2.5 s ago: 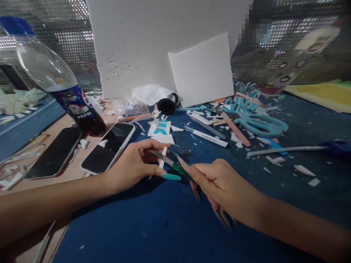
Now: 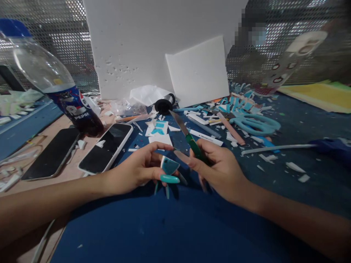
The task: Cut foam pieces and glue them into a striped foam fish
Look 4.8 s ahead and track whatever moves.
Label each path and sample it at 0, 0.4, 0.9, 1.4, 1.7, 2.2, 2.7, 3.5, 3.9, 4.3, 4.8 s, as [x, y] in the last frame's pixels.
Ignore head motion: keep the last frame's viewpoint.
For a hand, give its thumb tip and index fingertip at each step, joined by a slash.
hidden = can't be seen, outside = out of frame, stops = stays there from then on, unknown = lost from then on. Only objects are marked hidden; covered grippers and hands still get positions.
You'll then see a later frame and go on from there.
blue and white foam fish head piece: [169, 166] [175, 177] [174, 177] [177, 180] [175, 178] [177, 177] [176, 170] [176, 152] [176, 150] [170, 158] [174, 170]
green craft knife: [193, 145] [181, 157] [196, 143] [182, 161] [187, 152] [186, 157] [194, 149] [188, 148] [191, 144] [187, 155] [183, 150]
white marker with blue end: [206, 137] [206, 137] [206, 137] [206, 137] [206, 137] [206, 137] [206, 137] [206, 137] [206, 137] [206, 137] [198, 134]
left hand: [175, 173]/[174, 151] [184, 185]/[181, 169] [180, 185]/[182, 160] [187, 194]/[183, 180] [186, 192]/[186, 168] [183, 185]/[183, 170] [181, 161]/[171, 177] [182, 188]/[166, 156] [160, 154]/[162, 139] [170, 167]/[174, 146] [169, 168]/[177, 156]
right hand: [182, 156]/[190, 161] [172, 165]/[179, 170] [188, 149]/[190, 162] [178, 165]/[184, 177] [182, 158]/[195, 171] [185, 160]/[186, 169] [179, 160]/[186, 163] [178, 158]/[186, 160] [181, 152]/[188, 157] [173, 162]/[183, 162] [192, 137]/[192, 128]

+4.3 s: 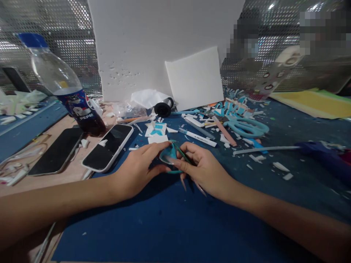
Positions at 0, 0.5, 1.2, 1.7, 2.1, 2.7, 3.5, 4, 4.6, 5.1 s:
blue and white foam fish head piece: [168, 155] [171, 166] [170, 171] [170, 171] [170, 171] [175, 172] [171, 166] [171, 167] [171, 167] [168, 169]
white marker with blue end: [200, 138] [194, 135] [181, 151] [184, 194] [215, 195] [214, 147] [209, 155] [207, 158] [208, 158] [209, 152]
translucent blue marker cap: [183, 131] [183, 130] [167, 149] [164, 184] [149, 154] [164, 161] [163, 190] [163, 189] [164, 188] [162, 162]
left hand: [168, 164]/[171, 145] [167, 165]/[174, 154] [157, 159]/[163, 139] [169, 196]/[159, 194] [151, 167]/[150, 180] [167, 180]/[171, 163] [150, 191]/[162, 198] unknown
right hand: [170, 158]/[179, 159] [189, 137]/[188, 129] [198, 179]/[180, 158] [213, 222]/[209, 229] [197, 193]/[202, 211] [195, 138]/[196, 148] [182, 153]/[199, 162] [180, 159]/[198, 167] [181, 159]/[199, 167] [183, 149]/[202, 160]

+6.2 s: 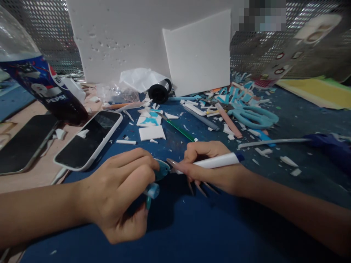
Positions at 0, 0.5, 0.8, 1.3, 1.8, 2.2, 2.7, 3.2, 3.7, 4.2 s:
white marker with blue end: [211, 162] [211, 163] [212, 158] [212, 159] [215, 150] [216, 152] [211, 153] [211, 151] [214, 155] [215, 160]
translucent blue marker cap: [152, 191] [152, 190] [153, 187] [154, 181] [149, 165] [149, 192] [156, 190] stops
left hand: [140, 200]/[153, 199] [142, 198]/[153, 199] [145, 195]/[155, 195] [154, 192]/[156, 188] [153, 190]/[157, 169] [148, 193]/[158, 193] [146, 192]/[160, 197] [147, 193]/[158, 196] stops
right hand: [175, 166]/[192, 172] [174, 170]/[192, 174] [174, 164]/[192, 168] [174, 160]/[194, 166] [180, 146]/[199, 155] [182, 141]/[200, 157] [178, 144]/[196, 159] [178, 143]/[196, 159] [179, 149]/[198, 166] [178, 157]/[199, 172]

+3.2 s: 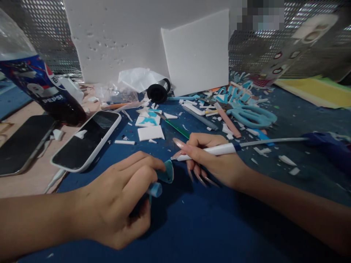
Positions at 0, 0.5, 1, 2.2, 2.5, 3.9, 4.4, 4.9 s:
white marker with blue end: [210, 151] [212, 155] [214, 160] [212, 165] [212, 164] [216, 155] [206, 155] [202, 164]
translucent blue marker cap: [155, 189] [155, 189] [155, 188] [155, 188] [155, 187] [154, 186] [153, 170] [159, 172]
left hand: [146, 194]/[157, 196] [146, 194]/[157, 196] [147, 194]/[156, 196] [146, 193]/[158, 196] [145, 192]/[157, 194] [145, 188]/[153, 194] [150, 188]/[150, 180] [147, 176]/[149, 184]
right hand: [177, 143]/[195, 159] [178, 149]/[197, 166] [177, 157]/[198, 172] [175, 167]/[199, 179] [176, 168]/[199, 179] [182, 149]/[196, 163] [209, 134]/[189, 153] [186, 164]/[191, 158]

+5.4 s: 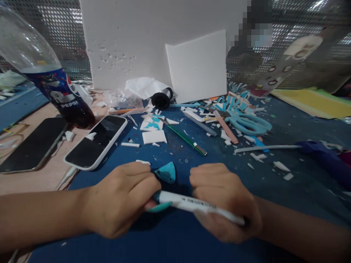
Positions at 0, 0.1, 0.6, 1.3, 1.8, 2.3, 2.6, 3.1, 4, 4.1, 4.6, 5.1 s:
blue and white foam fish head piece: [167, 172] [167, 172] [167, 172] [166, 171] [165, 168] [163, 162] [163, 160] [167, 168] [165, 160] [161, 153] [157, 149] [157, 149]
green craft knife: [185, 137] [185, 137] [185, 137] [185, 137] [184, 139] [191, 123] [182, 152] [183, 152] [193, 156] [192, 153] [192, 136] [197, 155]
white marker with blue end: [197, 206] [202, 216] [207, 203] [197, 124] stops
translucent blue marker cap: [157, 197] [157, 202] [164, 184] [192, 117] stops
left hand: [156, 200]/[157, 200] [158, 209]/[158, 212] [162, 191]/[161, 196] [163, 178]/[175, 156] [165, 175]/[169, 160] [166, 170]/[169, 149] [170, 176]/[166, 148] [171, 187]/[170, 153] [163, 173]/[175, 141] [161, 168]/[171, 140] [164, 160]/[168, 134] [163, 159]/[164, 142]
right hand: [192, 209]/[218, 217] [193, 217]/[218, 222] [194, 198]/[211, 207] [190, 132]/[206, 111] [187, 142]/[179, 129] [192, 139]/[180, 130] [180, 176]/[172, 162] [178, 175]/[173, 167] [182, 151]/[175, 142] [184, 150]/[177, 135] [189, 142]/[186, 123] [189, 143]/[178, 154]

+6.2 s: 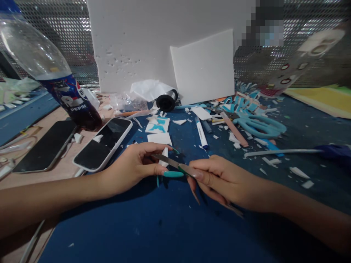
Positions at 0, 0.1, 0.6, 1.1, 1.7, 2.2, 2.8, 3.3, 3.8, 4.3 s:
blue and white foam fish head piece: [164, 157] [164, 157] [166, 160] [168, 159] [172, 187] [174, 180] [176, 177] [173, 173] [168, 168] [179, 176]
green craft knife: [188, 170] [187, 171] [190, 169] [200, 153] [185, 157] [189, 156] [193, 153] [197, 149] [203, 176] [197, 173]
left hand: [170, 171]/[174, 154] [171, 172]/[174, 154] [173, 173]/[173, 162] [168, 155]/[176, 162] [174, 170]/[173, 156] [182, 200]/[176, 160] [183, 195]/[178, 170] [180, 190]/[174, 169] [169, 176]/[165, 164] [172, 185]/[184, 164]
right hand: [186, 169]/[196, 195] [186, 169]/[196, 195] [186, 166]/[189, 189] [195, 146]/[194, 163] [177, 164]/[176, 169] [178, 161]/[186, 169] [181, 156]/[195, 169] [189, 148]/[186, 158] [187, 153]/[187, 175] [186, 161]/[181, 173]

